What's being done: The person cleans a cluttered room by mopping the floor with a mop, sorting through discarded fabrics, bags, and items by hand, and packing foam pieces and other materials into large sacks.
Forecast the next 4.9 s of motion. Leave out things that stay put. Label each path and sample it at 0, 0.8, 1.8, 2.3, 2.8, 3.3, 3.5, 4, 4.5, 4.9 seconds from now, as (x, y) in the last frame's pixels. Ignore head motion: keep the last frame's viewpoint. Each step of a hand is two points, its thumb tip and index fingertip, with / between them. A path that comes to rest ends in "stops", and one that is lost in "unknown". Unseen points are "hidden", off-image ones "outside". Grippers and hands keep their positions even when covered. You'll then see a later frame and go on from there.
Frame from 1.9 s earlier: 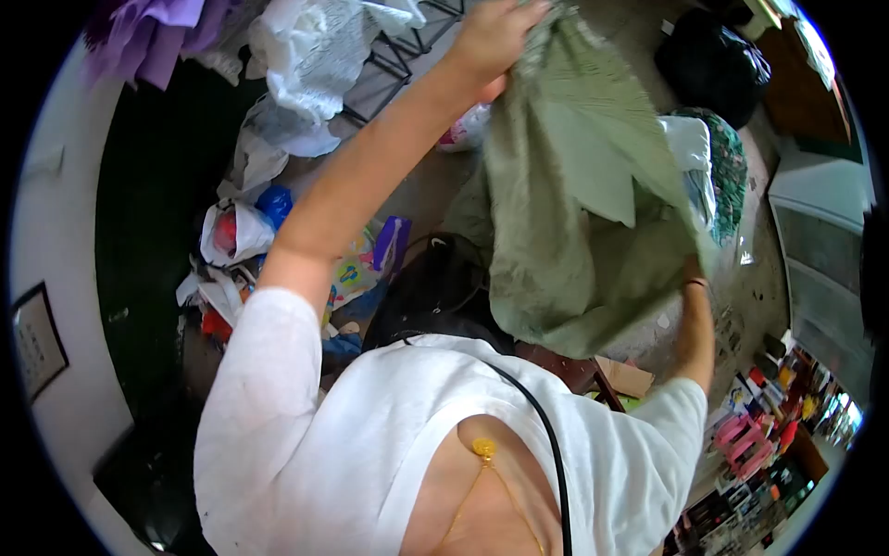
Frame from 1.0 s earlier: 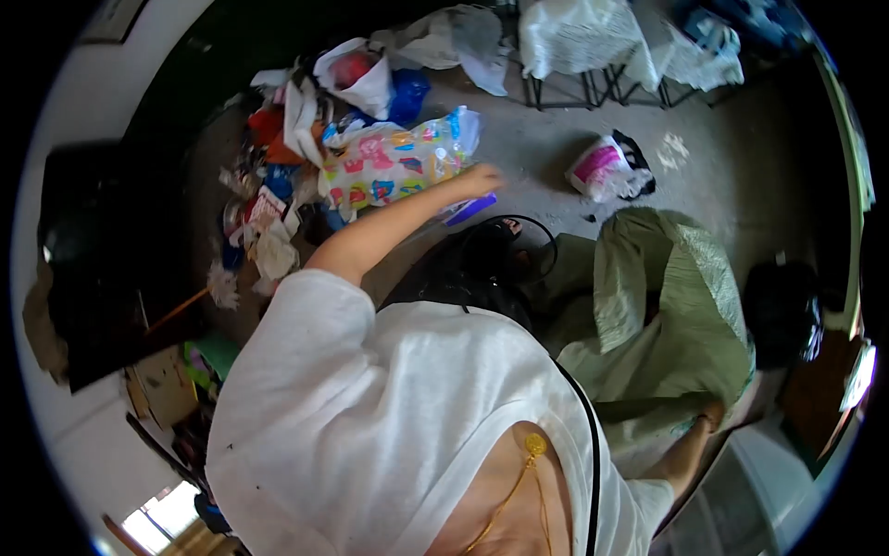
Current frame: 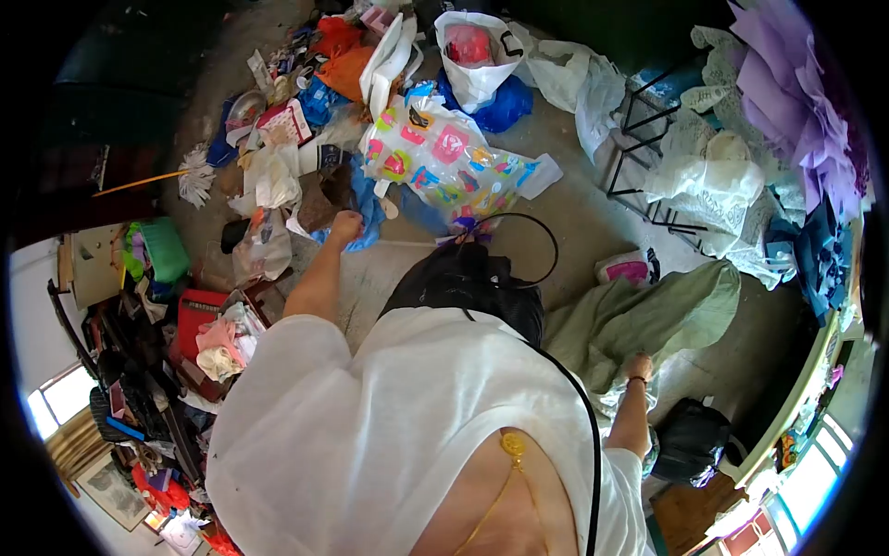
large green woven sack: (639, 320) (626, 286) stops
white foam wrapping sheet with printed text: (572, 81) (572, 81) (563, 77) (575, 80) (558, 46) (500, 55) (470, 64) (436, 92) (397, 113) (392, 83)
white tote bag with black handles: (476, 58) (476, 58) (486, 38) (502, 48) outside outside outside outside (500, 42) (499, 29)
left hand: (361, 216)/(364, 222) (453, 130)/(450, 136) (488, 82)/(485, 82) (510, 117)/(506, 116) (531, 49)/(534, 52) (483, 62)/(475, 53) (469, 65)/(455, 55) (400, 110)/(395, 108) (362, 149)/(348, 146) (364, 122)/(351, 118)
right hand: (637, 355)/(636, 354) (595, 114)/(601, 110) (551, 90)/(551, 87) (587, 98)/(586, 100) (534, 66)/(530, 68) (525, 43)/(529, 41) (465, 71)/(456, 68) (497, 74)/(496, 77) (525, 116)/(538, 127) (521, 115)/(521, 116)

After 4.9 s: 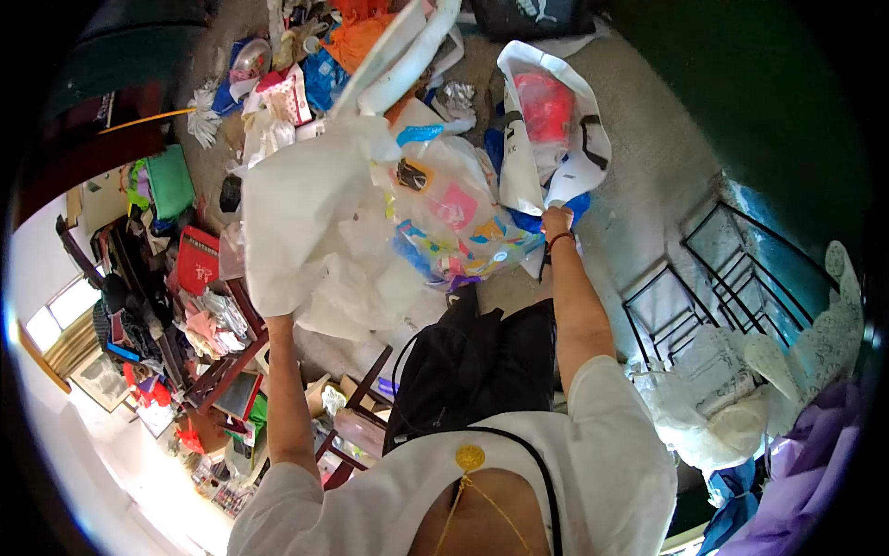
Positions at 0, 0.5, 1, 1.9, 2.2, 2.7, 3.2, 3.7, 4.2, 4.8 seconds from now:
white foam wrapping sheet with printed text: (326, 222) (322, 307) (360, 379) (563, 488) (572, 443) (493, 514) (444, 516) (551, 513) outside (539, 548)
white tote bag with black handles: (551, 128) (555, 263) (545, 451) (527, 499) (524, 507) (552, 509) (514, 515) (513, 480) (488, 473) (505, 375)
left hand: (288, 281)/(274, 270) (303, 312)/(314, 298) (200, 345)/(176, 295) (507, 471)/(513, 456) (490, 427)/(498, 415) (471, 510)/(486, 526) (494, 530)/(509, 527) (570, 522)/(589, 525) outside (466, 488)/(453, 476)
right hand: (546, 227)/(546, 229) (602, 300)/(595, 305) (572, 473)/(566, 473) (546, 513)/(541, 515) (568, 529)/(562, 527) outside outside outside outside (502, 537)/(501, 533)

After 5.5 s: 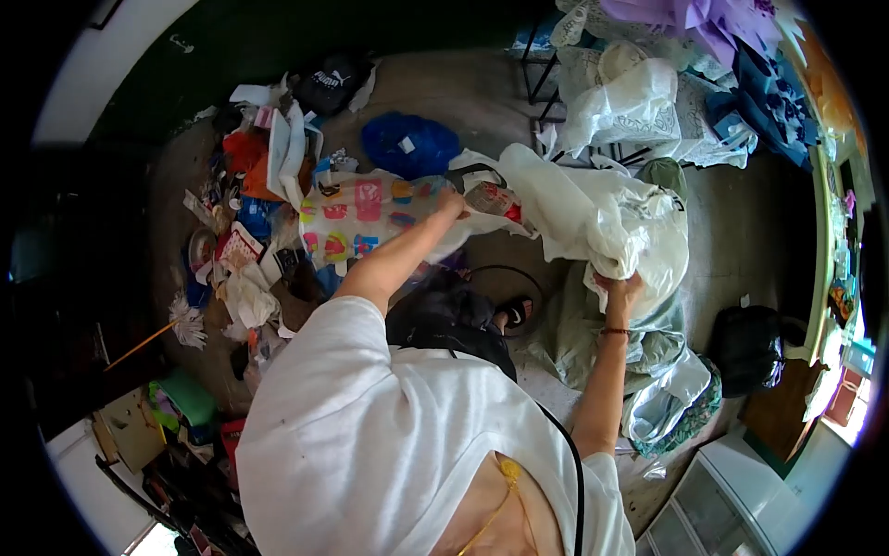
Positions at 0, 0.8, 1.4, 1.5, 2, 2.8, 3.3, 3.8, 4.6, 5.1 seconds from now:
large green woven sack: (632, 334) (632, 334) (632, 334) (671, 309) (687, 319) (755, 401) (721, 351) (672, 299) (637, 293) (666, 289)
white foam wrapping sheet with printed text: (611, 222) (540, 203) (549, 165) (555, 169) (628, 212) (634, 387) (659, 363) (659, 311) stops
white tote bag with black handles: (479, 202) (430, 158) (430, 158) (430, 158) (430, 158) (430, 158) (430, 158) (430, 158) (442, 153) (475, 152)
left hand: (458, 192)/(462, 192) (532, 204)/(549, 220) (588, 197)/(589, 187) (598, 208)/(597, 195) (674, 279)/(672, 264) (693, 375)/(696, 369) (692, 369)/(698, 366) (513, 208)/(512, 208) (443, 186)/(441, 188) (470, 154)/(468, 153)
right hand: (617, 261)/(613, 258) (559, 241)/(540, 248) (606, 302)/(629, 302) (618, 301)/(640, 300) (709, 341)/(705, 340) (782, 466)/(784, 466) (764, 422)/(761, 415) (748, 388)/(754, 388) (720, 390)/(727, 389) (730, 383)/(730, 377)

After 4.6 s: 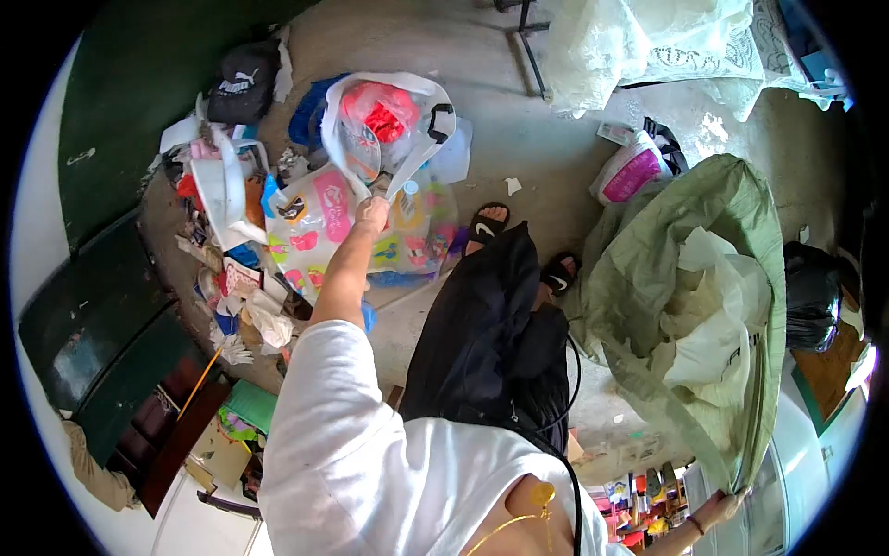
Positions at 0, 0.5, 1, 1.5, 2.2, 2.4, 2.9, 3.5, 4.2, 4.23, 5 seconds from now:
large green woven sack: (683, 306) (713, 328) (723, 397) (738, 436) (734, 422) (734, 422) (697, 343) (762, 442) (775, 467) (776, 467) (788, 476)
white tote bag with black handles: (385, 132) (407, 147) (640, 370) (704, 410) (674, 405) (683, 380) (703, 386) (733, 398) (675, 331) (671, 325) (683, 358)
left hand: (382, 206)/(383, 206) (354, 226)/(354, 222) outside (696, 541)/(706, 534) (713, 465)/(714, 462) (733, 457)/(742, 456) (680, 292)/(662, 282) (804, 413)/(805, 403) (777, 472)/(782, 461) (777, 473)/(782, 462) (803, 464)/(806, 451)
right hand: (737, 491)/(749, 484) (750, 487)/(755, 476) (756, 496)/(755, 486) (753, 500)/(751, 493) (705, 452)/(698, 450) (703, 440)/(695, 443) (725, 452)/(722, 450) (736, 482)/(739, 474) (697, 382)/(704, 377) (693, 372)/(700, 366) (721, 358)/(722, 357)

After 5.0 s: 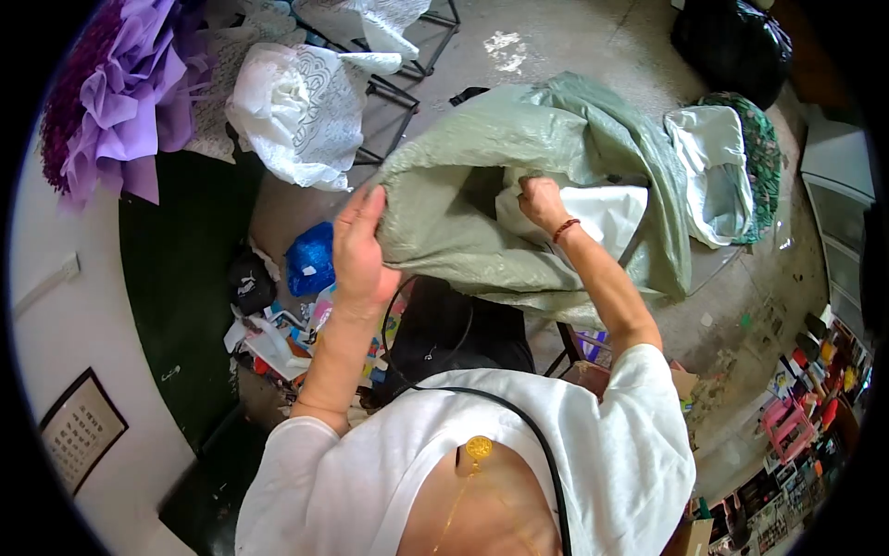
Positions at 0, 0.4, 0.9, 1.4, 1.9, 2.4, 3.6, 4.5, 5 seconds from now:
large green woven sack: (528, 195) (542, 184) (564, 187) (596, 219) (554, 232) (536, 281) (461, 524) stops
white tote bag with black handles: (576, 222) (549, 205) (559, 206) (599, 160) (627, 182) (665, 222) (246, 445) (384, 483) (419, 506)
left hand: (378, 195)/(399, 178) (399, 183)/(418, 168) (444, 209)/(463, 189) (560, 115)/(588, 100) (461, 230)/(479, 222) (420, 302)/(422, 277) (322, 447)/(336, 429) (386, 495)/(384, 491) (421, 513)/(420, 510)
right hand: (523, 196)/(526, 194) (612, 238)/(609, 238) (562, 192)/(573, 182) (645, 167)/(648, 173) (690, 194)/(695, 207) (748, 250)/(750, 250) outside/(269, 547) (354, 396)/(361, 388) (377, 413)/(379, 413)

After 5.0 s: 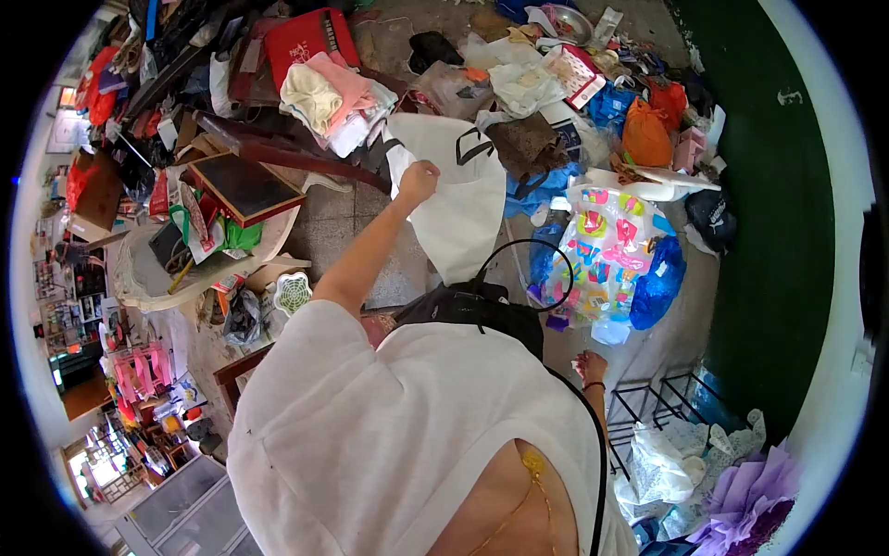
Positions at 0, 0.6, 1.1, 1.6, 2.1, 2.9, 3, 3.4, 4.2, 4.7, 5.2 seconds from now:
white tote bag with black handles: (447, 192) (429, 170) (378, 188) (367, 185) (360, 186) (378, 148) (387, 145) (400, 147) (399, 199) (375, 339) (303, 393)
translucent plastic bag with small items: (453, 89) (453, 89) (453, 89) (453, 89) (448, 49) (382, 7) (330, 2) (195, 47) hidden hidden hidden
left hand: (433, 176)/(435, 174) (366, 191)/(367, 190) (363, 228)/(364, 227) (358, 224)/(361, 224) (338, 221)/(341, 222) (395, 171)/(398, 177) (412, 169)/(413, 174) (436, 158)/(436, 161) (420, 224)/(422, 226) (380, 383)/(375, 375) (299, 383)/(306, 396)
right hand: (586, 350)/(584, 354) (577, 209)/(575, 214) (450, 101)/(464, 109) (420, 97)/(434, 97) (453, 9)/(459, 15) outside outside (161, 15)/(167, 20) (427, 37)/(431, 35) (334, 141)/(341, 140) (311, 225)/(313, 222)

